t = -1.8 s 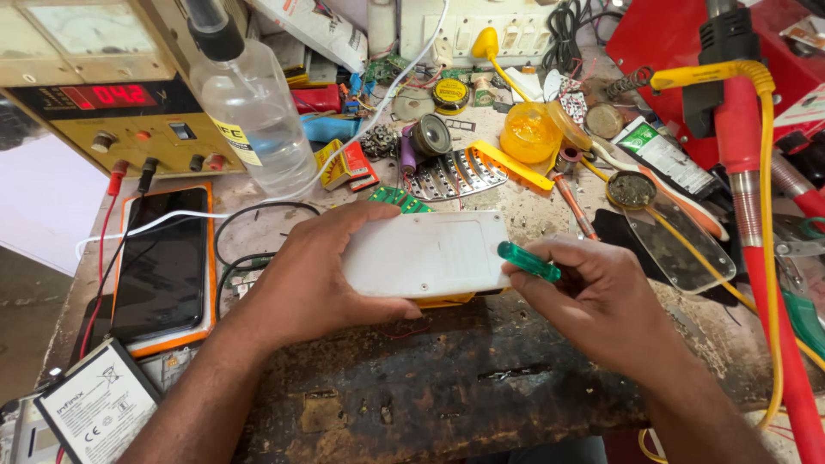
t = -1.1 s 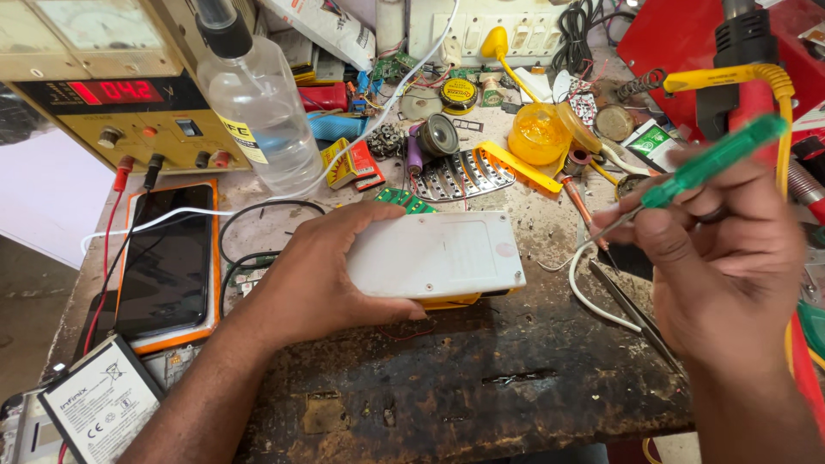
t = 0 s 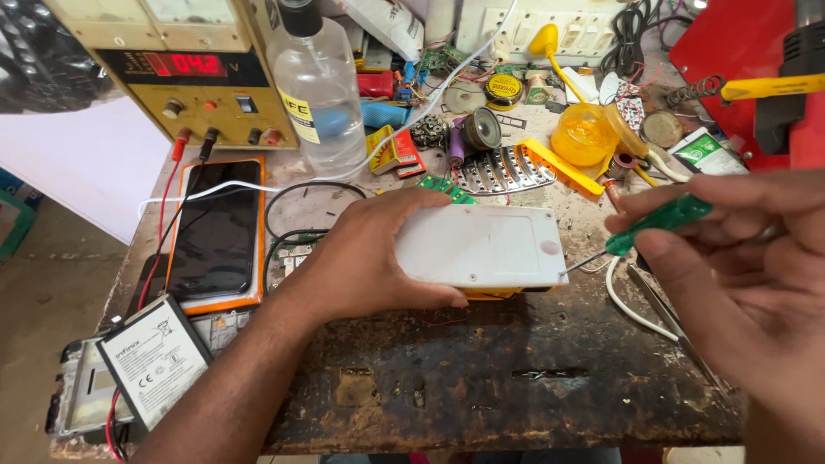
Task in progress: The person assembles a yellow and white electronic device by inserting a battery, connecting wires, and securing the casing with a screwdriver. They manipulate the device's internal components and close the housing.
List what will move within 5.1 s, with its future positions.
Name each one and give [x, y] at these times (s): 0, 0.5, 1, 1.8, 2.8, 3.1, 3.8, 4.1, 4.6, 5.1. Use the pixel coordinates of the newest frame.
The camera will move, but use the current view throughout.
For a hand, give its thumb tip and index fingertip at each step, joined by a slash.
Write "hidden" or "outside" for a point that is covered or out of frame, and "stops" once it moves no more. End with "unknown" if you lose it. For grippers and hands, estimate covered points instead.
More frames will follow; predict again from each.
yellow and white electronic device: [476, 249] [491, 253] [490, 252] [488, 255] [490, 251] [492, 251] [510, 258] [509, 259] [496, 258] [494, 263]
green-handled screwdriver: [644, 232] [653, 229] [647, 233] [636, 241] [594, 247] [565, 182] [480, 175] [463, 185] [468, 197] [464, 207]
left hand: [455, 305]/[444, 201] [469, 308]/[456, 207] [469, 307]/[455, 205] [462, 309]/[447, 204] [458, 313]/[448, 190] [471, 318]/[462, 198] [473, 298]/[439, 151] [475, 293]/[424, 142] [486, 289]/[425, 138] [478, 290]/[430, 138]
right hand: [647, 235]/[702, 160] [655, 236]/[655, 143] [646, 238]/[654, 132] [649, 249]/[627, 164] [589, 253]/[577, 229] [534, 200]/[530, 191] [464, 198]/[459, 189] [443, 203]/[445, 196] [462, 215]/[449, 194] [454, 219]/[451, 191]

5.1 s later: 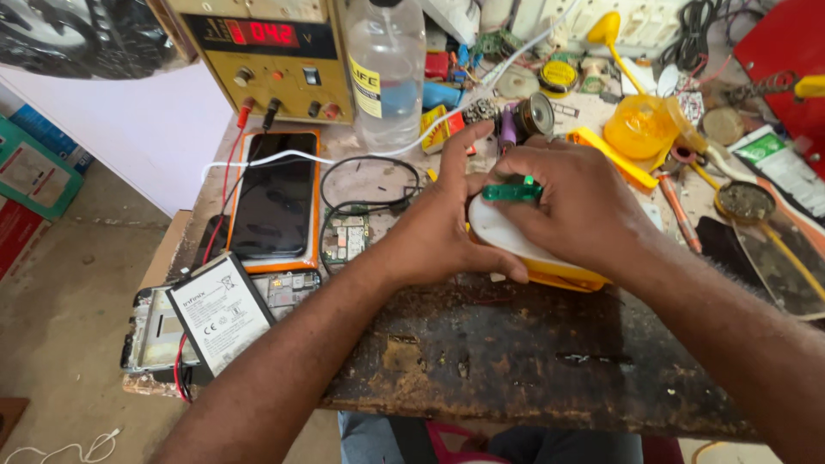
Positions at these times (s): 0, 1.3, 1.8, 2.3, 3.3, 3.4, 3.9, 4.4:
yellow and white electronic device: [541, 250] [565, 235] [565, 236] [564, 237] [563, 241] [564, 242] [561, 246] [563, 253]
green-handled screwdriver: [513, 193] [563, 128] [571, 104] [542, 106] [532, 125] [530, 136] [542, 133] [542, 139]
left hand: [523, 276]/[486, 122] [515, 270]/[500, 184] [516, 268]/[502, 184] [518, 273]/[502, 191] [516, 276]/[492, 168] [516, 278]/[493, 172] [515, 280]/[494, 176] [523, 281]/[504, 177]
right hand: [502, 205]/[501, 177] [568, 152]/[595, 136] [566, 131]/[605, 48] [536, 131]/[572, 59] [545, 129]/[537, 68] [540, 139]/[534, 73] [524, 139]/[522, 72] [530, 153]/[532, 68]

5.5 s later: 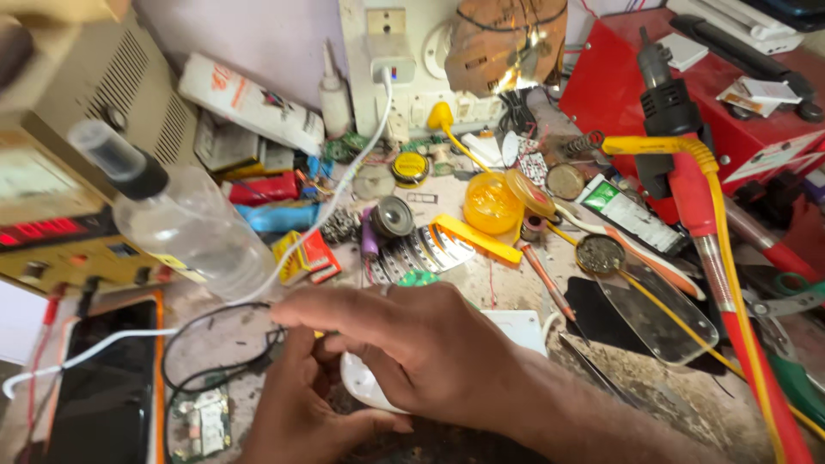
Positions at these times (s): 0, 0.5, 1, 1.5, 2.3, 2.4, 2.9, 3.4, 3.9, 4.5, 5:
yellow and white electronic device: [445, 358] [437, 368] [425, 340] [456, 310] [464, 299] [465, 299] [452, 315] [454, 317] [455, 311] [443, 313] [432, 331]
green-handled screwdriver: hidden [352, 283] [529, 294] [511, 255] [387, 328] [385, 333] [434, 256] [400, 281] [392, 298] [380, 315] [381, 311]
left hand: [403, 428]/[355, 306] [406, 425]/[359, 316] [391, 404]/[340, 296] [427, 371]/[363, 269] [422, 368]/[362, 266] [420, 370]/[364, 270] [422, 370]/[381, 298] [420, 364]/[381, 328] [419, 365]/[382, 322] [429, 370]/[388, 296] [422, 372]/[393, 318]
right hand: [356, 343]/[284, 297] [360, 305]/[329, 254] [520, 316]/[521, 297] [492, 272]/[485, 267] [402, 347]/[391, 345] [392, 349]/[383, 346] [429, 286]/[411, 255] [403, 307]/[412, 225] [391, 324]/[385, 257] [367, 339]/[302, 268] [373, 339]/[313, 270]

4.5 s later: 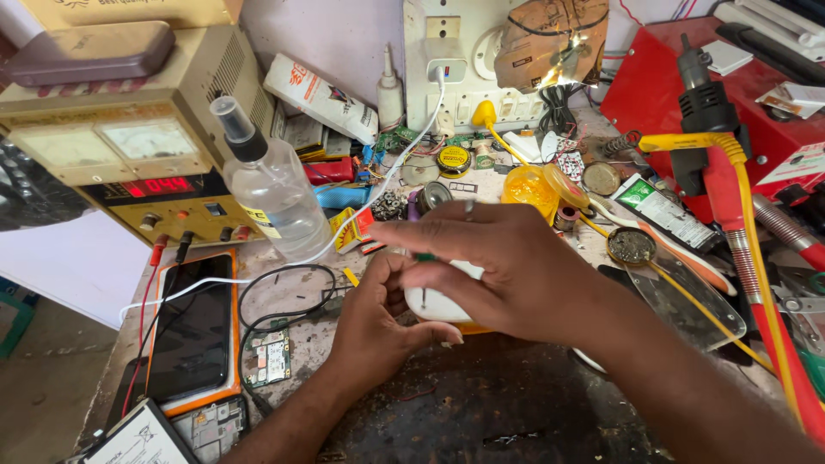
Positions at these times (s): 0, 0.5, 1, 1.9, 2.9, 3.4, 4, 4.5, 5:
yellow and white electronic device: [474, 286] [464, 304] [466, 305] [502, 279] [480, 304] [485, 313] stops
green-handled screwdriver: [424, 262] [425, 260] [433, 296] hidden [610, 233] [565, 250] [507, 265] [503, 276] [508, 273]
left hand: [459, 334]/[426, 268] [452, 339]/[429, 290] [448, 339]/[435, 294] [423, 333]/[415, 282] [439, 355]/[418, 271] [455, 370]/[420, 257] [463, 372]/[446, 266] [468, 374]/[428, 238] [468, 373]/[428, 237]
right hand: [412, 282]/[367, 219] [416, 284]/[375, 220] [428, 283]/[379, 229] [428, 326]/[359, 277] [597, 247]/[608, 243] [556, 262]/[563, 245] [490, 281]/[482, 263] [502, 290]/[483, 273] [505, 287]/[487, 265]

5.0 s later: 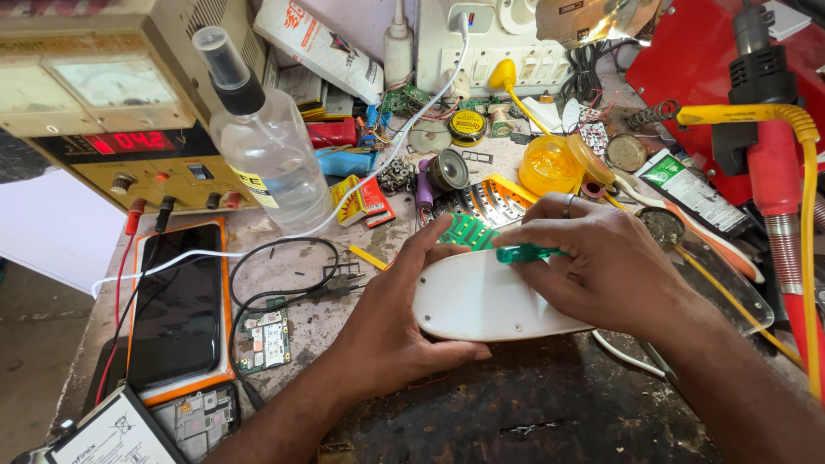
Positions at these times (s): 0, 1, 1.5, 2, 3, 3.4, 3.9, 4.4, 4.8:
yellow and white electronic device: [503, 298] [504, 293] [505, 293] [509, 294] [508, 294] [502, 295] [473, 314] [451, 314] [450, 312]
green-handled screwdriver: [527, 254] [557, 210] [564, 203] [534, 188] [526, 192] [517, 214] [609, 185] [561, 250] [536, 253]
left hand: [482, 360]/[442, 213] [483, 361]/[442, 211] [483, 363]/[441, 212] [483, 366]/[441, 211] [480, 363]/[440, 216] [477, 361]/[441, 220] [422, 373]/[427, 251] [402, 367]/[414, 254] [404, 365]/[412, 249]
right hand: [524, 270]/[505, 245] [541, 239]/[593, 161] [548, 232]/[599, 156] [524, 200]/[521, 147] [514, 218]/[498, 136] [510, 237]/[485, 163] [584, 206]/[581, 191] [546, 276]/[543, 255] [527, 269]/[529, 253]

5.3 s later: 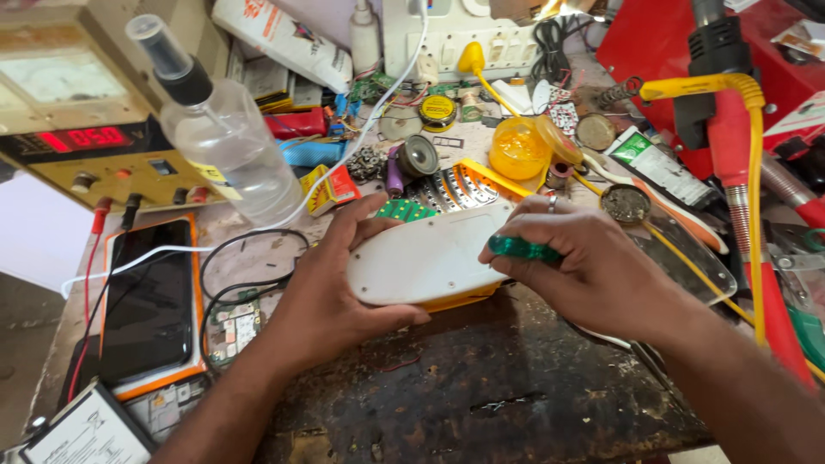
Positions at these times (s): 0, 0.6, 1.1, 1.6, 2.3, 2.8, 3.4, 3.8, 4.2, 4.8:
green-handled screwdriver: [523, 250] [491, 270] [493, 276] [533, 200] [502, 222] [492, 250] [478, 246] [483, 266] [480, 252] [469, 278]
left hand: [422, 323]/[380, 196] [435, 322]/[379, 184] [437, 323]/[380, 181] [437, 322]/[380, 181] [434, 324]/[380, 181] [435, 329]/[386, 189] [432, 325]/[386, 202] [432, 325]/[388, 204] [431, 326]/[388, 207] [424, 322]/[402, 226]
right hand: [501, 262]/[495, 258] [493, 283]/[467, 269] [494, 292]/[467, 270] [525, 230]/[575, 129] [494, 252]/[518, 155] [492, 251]/[464, 182] [490, 279]/[444, 194] [492, 285]/[441, 206] [498, 275]/[447, 189] [482, 289]/[455, 233]

